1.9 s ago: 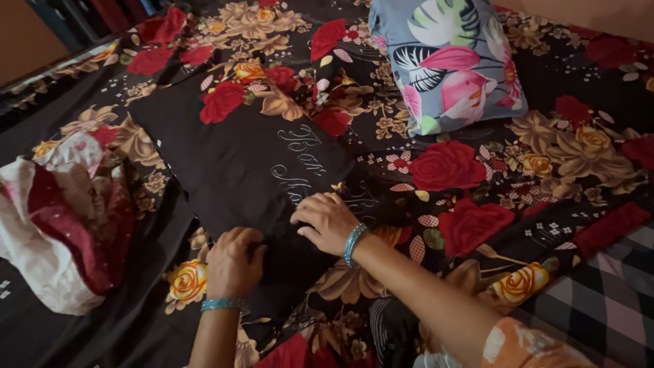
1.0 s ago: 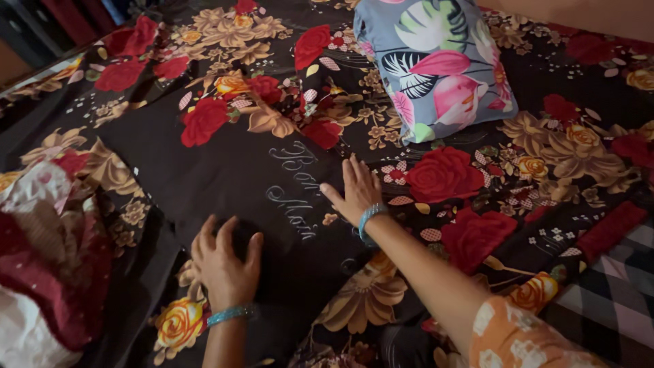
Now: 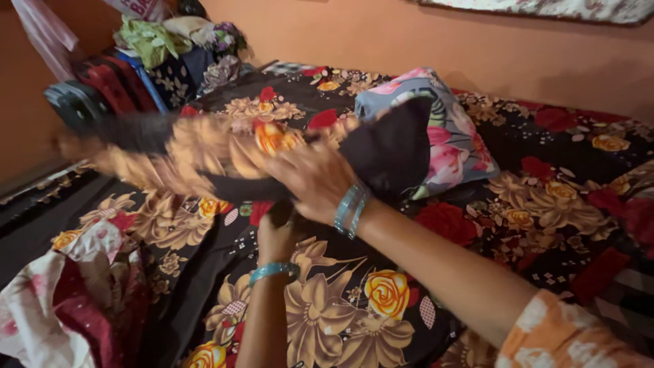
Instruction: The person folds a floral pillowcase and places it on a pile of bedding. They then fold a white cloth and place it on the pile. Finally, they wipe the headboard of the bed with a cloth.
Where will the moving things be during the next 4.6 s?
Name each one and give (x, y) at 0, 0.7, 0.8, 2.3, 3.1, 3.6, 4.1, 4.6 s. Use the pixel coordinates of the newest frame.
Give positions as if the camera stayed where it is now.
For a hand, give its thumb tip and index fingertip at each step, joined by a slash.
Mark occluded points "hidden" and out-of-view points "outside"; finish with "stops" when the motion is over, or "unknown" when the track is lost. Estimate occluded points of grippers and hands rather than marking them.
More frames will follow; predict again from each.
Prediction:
black floral pillow with script lettering: (245, 158) (283, 212) (281, 218) (311, 246) (279, 242) (281, 238) (280, 233) (262, 230)
left hand: (294, 214)/(293, 208) (271, 195)/(270, 196) (269, 187)/(270, 188) (288, 241)/(262, 221) (252, 253)/(191, 277) (242, 267)/(243, 293) (259, 245)/(260, 248) (248, 208)/(254, 212)
right hand: (298, 192)/(268, 162) (287, 177)/(277, 166) (274, 169)/(263, 159) (294, 220)/(296, 193) (331, 239)/(332, 211) (295, 245)/(297, 217) (285, 244)/(285, 216) (329, 217)/(304, 184)

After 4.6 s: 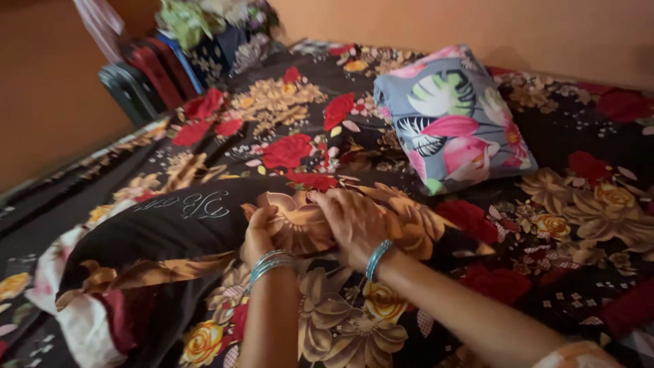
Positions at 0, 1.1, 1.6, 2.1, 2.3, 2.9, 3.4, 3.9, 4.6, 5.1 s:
black floral pillow with script lettering: (276, 230) outside hidden hidden hidden hidden hidden hidden hidden hidden
left hand: (267, 208)/(272, 212) outside unknown
right hand: (339, 220)/(315, 190) (15, 289)/outside unknown

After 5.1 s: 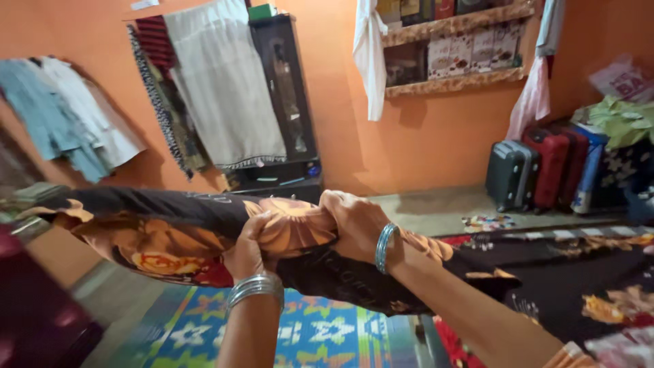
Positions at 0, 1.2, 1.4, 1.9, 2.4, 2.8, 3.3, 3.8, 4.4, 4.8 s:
black floral pillow with script lettering: (276, 243) (347, 120) (369, 110) (427, 93) (477, 79) (518, 72) (581, 55) (612, 43) (587, 106) (594, 99)
left hand: (265, 212)/(264, 214) (347, 121)/(350, 124) (368, 111)/(371, 114) (431, 101)/(428, 106) (489, 88)/(486, 92) (523, 82)/(522, 89) (567, 76)/(557, 85) (594, 76)/(593, 56) (572, 130)/(568, 121) (573, 132)/(569, 125)
right hand: (328, 228)/(329, 210) (378, 130)/(376, 118) (393, 119)/(395, 107) (452, 106)/(454, 95) (511, 99)/(510, 88) (550, 89)/(548, 79) (604, 71)/(599, 63) (622, 58)/(616, 51) (606, 136)/(595, 133) (601, 128)/(597, 127)

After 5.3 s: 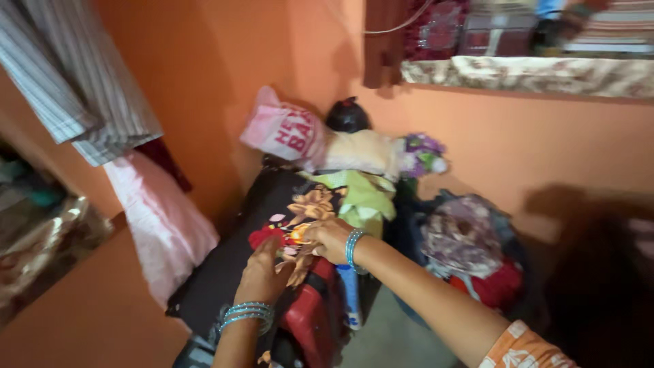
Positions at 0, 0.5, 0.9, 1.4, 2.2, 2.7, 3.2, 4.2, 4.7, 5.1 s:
left hand: (293, 261)/(275, 237) (427, 273)/(421, 242) outside outside unknown
right hand: (317, 251)/(311, 242) (479, 269)/(469, 248) outside outside unknown

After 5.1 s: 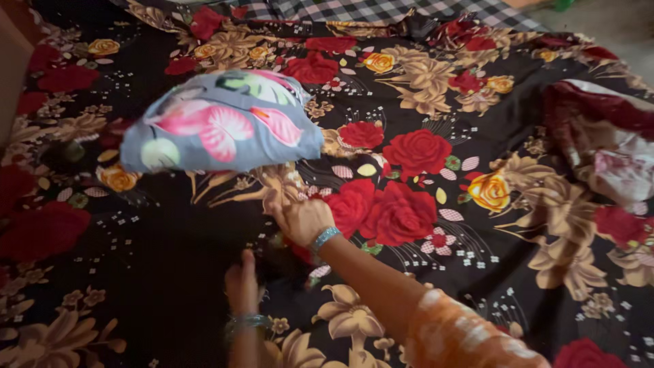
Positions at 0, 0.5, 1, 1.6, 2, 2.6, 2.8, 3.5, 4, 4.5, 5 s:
black pillow with red roses: (220, 204) (217, 241) (172, 305) hidden hidden hidden hidden hidden hidden hidden hidden
left hand: (250, 253)/(252, 271) (236, 254)/(230, 273) (182, 280)/(149, 258) unknown
right hand: (275, 209)/(290, 219) (316, 267)/(324, 260) (280, 243)/(288, 235) unknown

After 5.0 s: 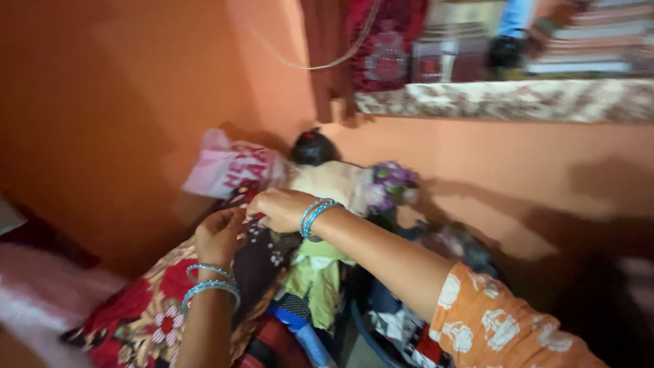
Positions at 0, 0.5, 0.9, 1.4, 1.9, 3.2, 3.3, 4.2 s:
left hand: (239, 214)/(242, 213) (421, 192)/(421, 194) outside unknown
right hand: (262, 225)/(253, 219) (456, 225)/(446, 208) outside unknown

